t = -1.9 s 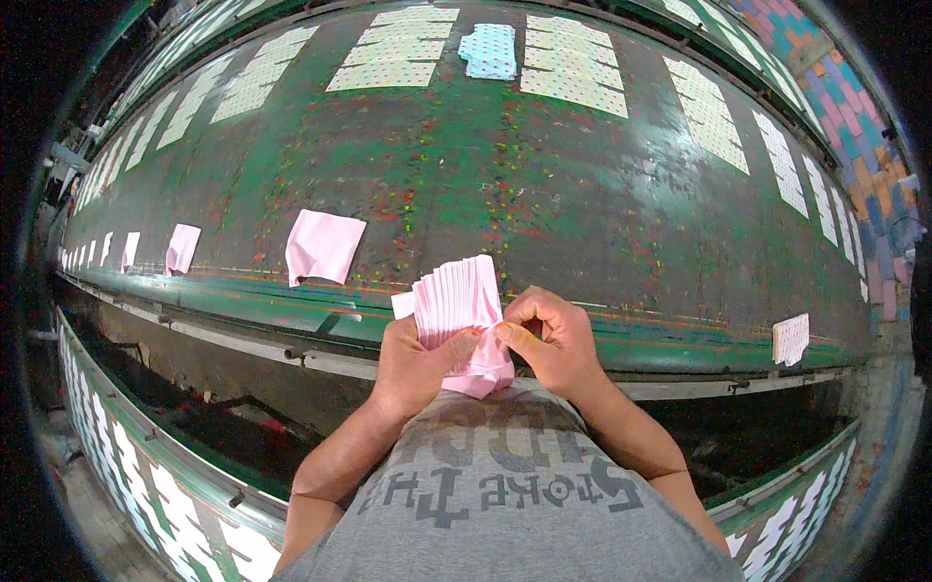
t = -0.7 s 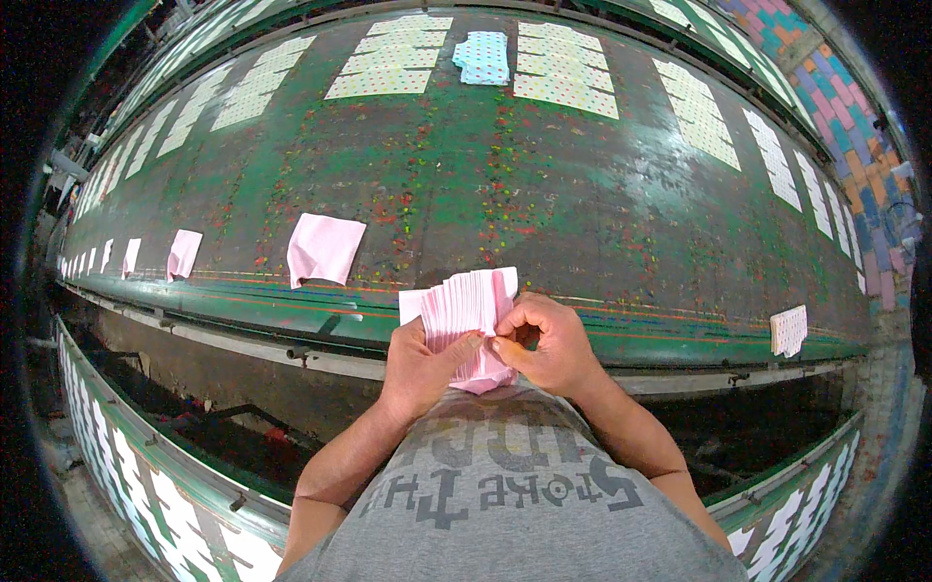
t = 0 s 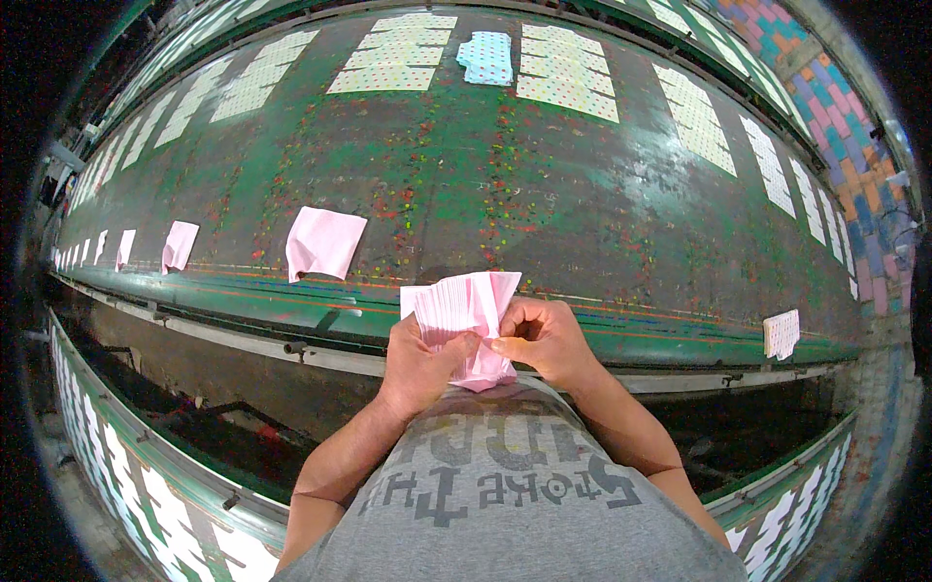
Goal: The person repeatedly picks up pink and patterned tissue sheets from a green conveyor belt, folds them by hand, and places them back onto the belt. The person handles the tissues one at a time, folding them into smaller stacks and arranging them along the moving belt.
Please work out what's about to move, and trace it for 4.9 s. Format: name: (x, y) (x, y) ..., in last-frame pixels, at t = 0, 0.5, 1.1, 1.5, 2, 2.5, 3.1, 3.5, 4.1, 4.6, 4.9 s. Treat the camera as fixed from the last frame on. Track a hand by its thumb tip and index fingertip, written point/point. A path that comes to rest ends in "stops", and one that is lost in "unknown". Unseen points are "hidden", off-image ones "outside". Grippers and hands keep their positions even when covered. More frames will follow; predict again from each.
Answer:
stack of pink fabric pieces: (463, 320) (461, 321) (350, 326) (310, 336) (462, 309) (452, 309) (397, 301) (404, 297) (465, 321) (481, 353) (532, 360)
pink fabric piece: hidden hidden (534, 313) (611, 231) (603, 284) stops
pink fabric piece: hidden hidden hidden hidden hidden hidden hidden hidden (530, 292) (715, 297) (709, 295)
left hand: (472, 337)/(471, 318) (467, 338)/(467, 315) (267, 342)/(269, 306) (261, 340)/(279, 311) (464, 337)/(462, 315) (460, 334)/(463, 309) (385, 330)/(391, 297) (417, 323)/(420, 307) (422, 329)/(416, 293) (412, 373)/(427, 325) (476, 366)/(482, 321)
right hand: (491, 345)/(503, 344) (489, 344)/(499, 343) (616, 270)/(622, 250) (636, 261)/(628, 231) (526, 327)/(526, 313) (484, 321)/(499, 310) (455, 284)/(455, 274) (448, 310)/(463, 307) (568, 291)/(562, 288) (773, 293)/(771, 288) (751, 304)/(754, 298)

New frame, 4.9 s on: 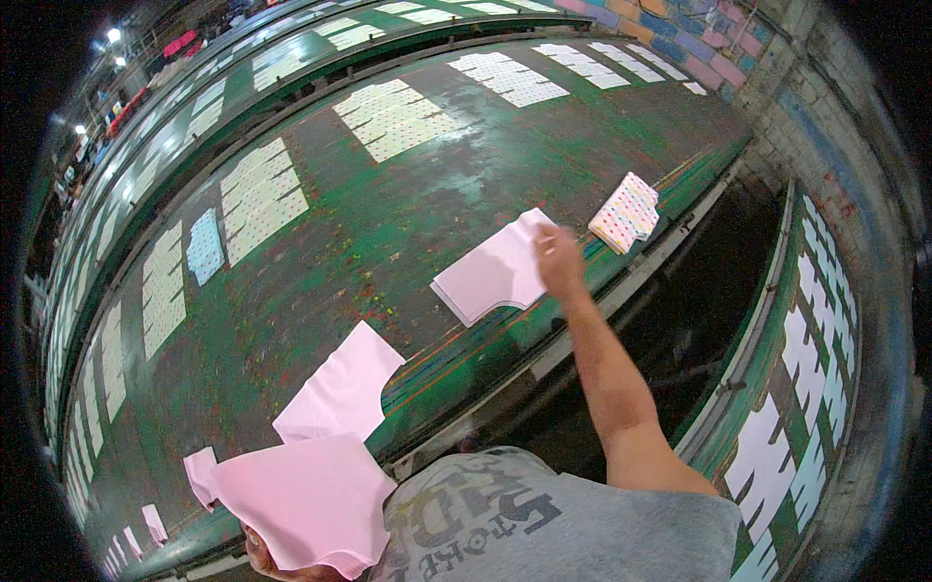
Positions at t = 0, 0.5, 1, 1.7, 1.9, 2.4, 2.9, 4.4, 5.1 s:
stack of pink fabric pieces: (306, 499) (354, 443) (450, 340) (557, 277) (561, 267) (569, 258) (628, 217) (603, 251) (638, 216)
pink fabric piece: hidden hidden hidden hidden hidden hidden hidden (606, 124) (591, 160)
left hand: (251, 534)/(250, 499) (319, 468)/(311, 441) (467, 366)/(445, 342) (578, 284)/(562, 273) (577, 277)/(563, 266) (590, 269)/(576, 259) (643, 226)/(629, 217) (594, 259)/(560, 241) (636, 211)/(606, 201)
right hand: (537, 240)/(538, 228) (424, 394)/(422, 387) (495, 354)/(495, 317) (584, 257)/(576, 244) (595, 250)/(581, 245) (600, 261)/(609, 253) (655, 224)/(659, 219) (638, 121)/(630, 113) (591, 165)/(583, 159)

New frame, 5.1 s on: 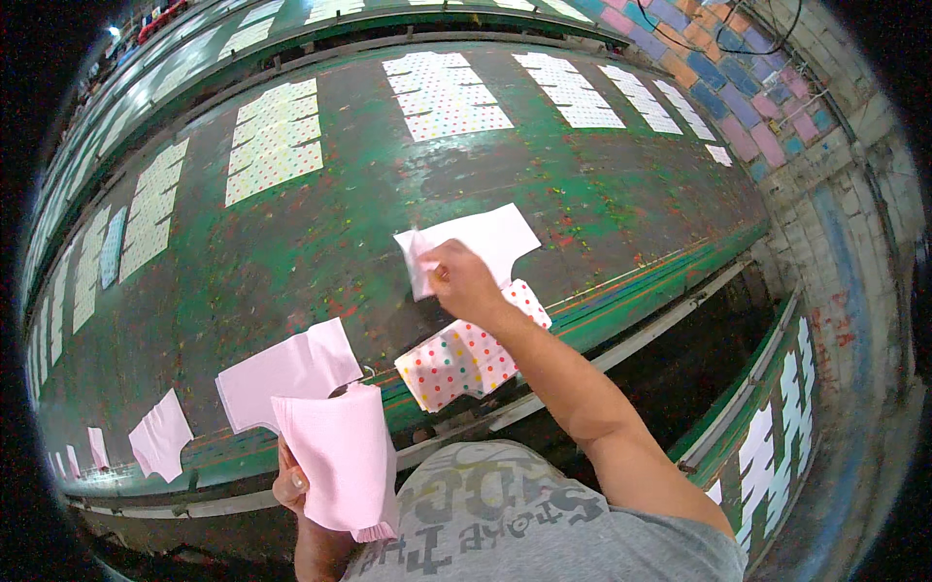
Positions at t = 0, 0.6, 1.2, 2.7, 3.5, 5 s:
stack of pink fabric pieces: (342, 454) (579, 348) (622, 308) (695, 301) (705, 269) (730, 264)
pink fabric piece: hidden hidden hidden (662, 257) (679, 243) (679, 243)
left hand: (308, 465)/(319, 404) (589, 360)/(553, 329) (632, 315)/(617, 300) (702, 307)/(675, 284) (713, 272)/(700, 262) (738, 271)/(727, 260)
right hand: (433, 272)/(424, 260) (604, 320)/(599, 313) (643, 305)/(645, 303) (700, 228)/(701, 222) (715, 268)/(717, 268) (741, 277)/(743, 275)

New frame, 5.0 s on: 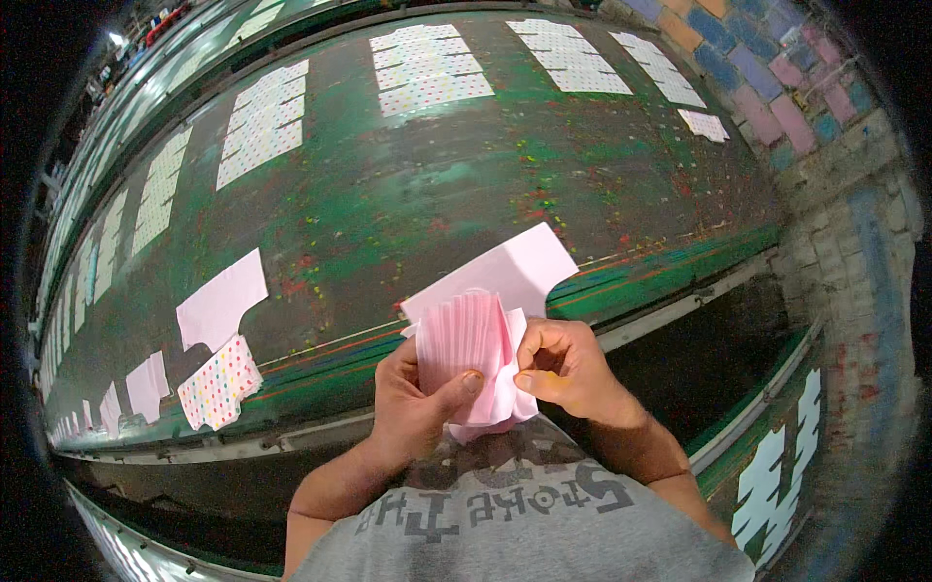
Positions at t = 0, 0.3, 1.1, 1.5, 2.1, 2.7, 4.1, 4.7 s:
stack of pink fabric pieces: (469, 352) (562, 321) (487, 321) (505, 312) (697, 247) (694, 250) (708, 248) (766, 228)
pink fabric piece: hidden hidden (542, 321) (703, 209) (643, 216) stops
pink fabric piece: hidden hidden hidden hidden hidden hidden (711, 222) (767, 188)
left hand: (478, 372)/(470, 340) (562, 343)/(543, 322) (427, 337)/(430, 301) (440, 331)/(451, 293) (655, 259)/(628, 245) (688, 264)/(679, 254) (650, 272)/(636, 240) (743, 261)/(718, 229)
right hand: (508, 382)/(524, 375) (578, 349)/(590, 345) (601, 283)/(603, 268) (739, 197)/(744, 182) (667, 251)/(665, 241) (693, 248)/(692, 252) (748, 196)/(746, 196) (721, 210)/(715, 185)

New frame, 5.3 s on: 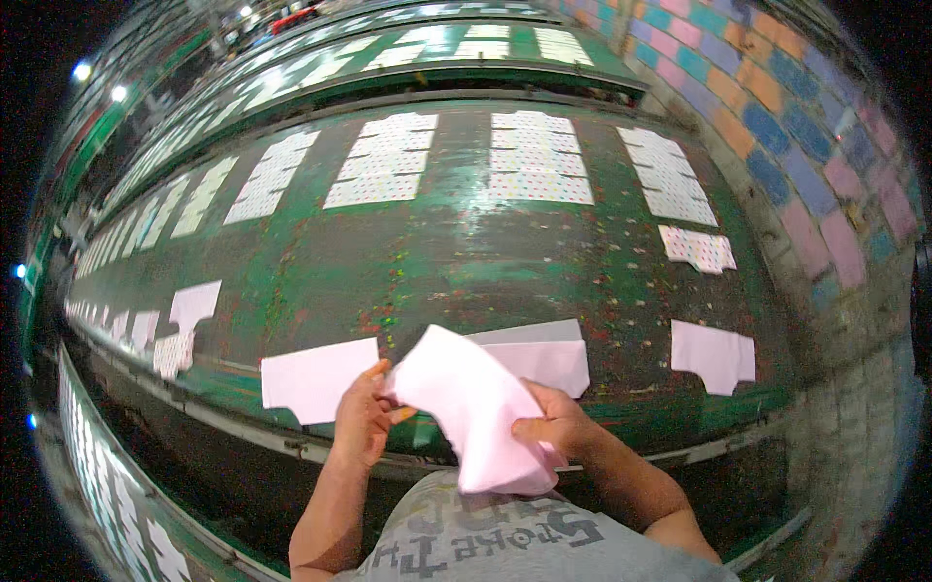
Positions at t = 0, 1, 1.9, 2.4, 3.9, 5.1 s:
stack of pink fabric pieces: (473, 407) (542, 244) stops
stack of polka-dot fabric pieces: (173, 354) (173, 354) (173, 354) (173, 354) (196, 356) (154, 338)
left hand: (378, 375)/(388, 362) (305, 465)/(311, 454) (248, 440)/(257, 433) (226, 439)/(226, 429) (169, 356)/(170, 361) (128, 316)/(130, 312)
right hand: (513, 428)/(495, 392) (569, 252)/(583, 231) (280, 369)/(267, 360) (269, 367)/(259, 359) (214, 379)/(207, 372) (160, 364)/(170, 354)

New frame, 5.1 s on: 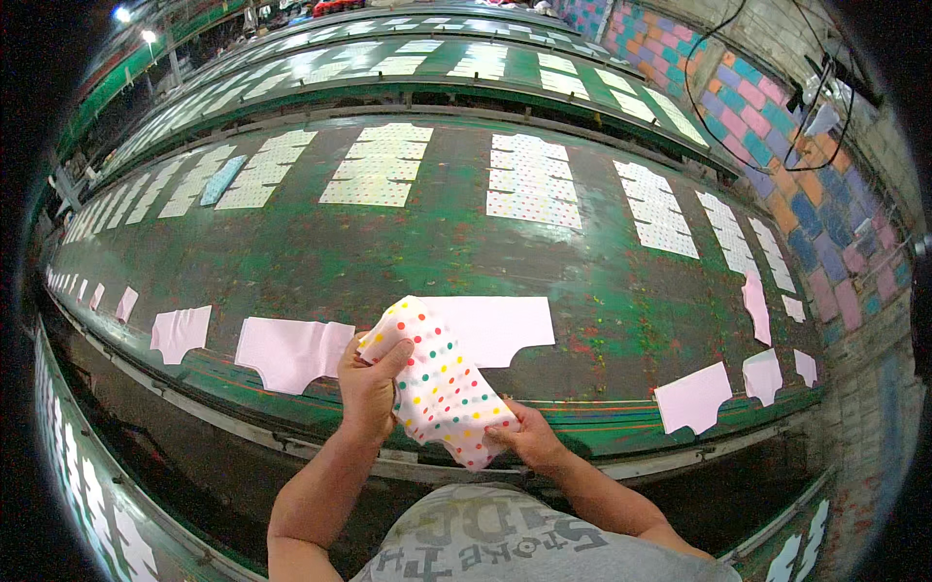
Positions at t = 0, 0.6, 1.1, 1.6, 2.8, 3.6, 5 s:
stack of polka-dot fabric pieces: (437, 383) (469, 377) (468, 110) (456, 178) (456, 178) (456, 178) hidden
left hand: (409, 343)/(395, 333) (359, 373)/(358, 359) (317, 449)/(312, 441) (354, 455)/(343, 440) (220, 472)/(215, 460) (167, 437)/(164, 427) (148, 517)/(138, 524)
right hand: (491, 429)/(482, 407) (491, 341)/(480, 341) (479, 120)/(479, 119) (477, 275)/(475, 266) (257, 398)/(250, 393) (173, 389)/(168, 385) (109, 424)/(109, 426)

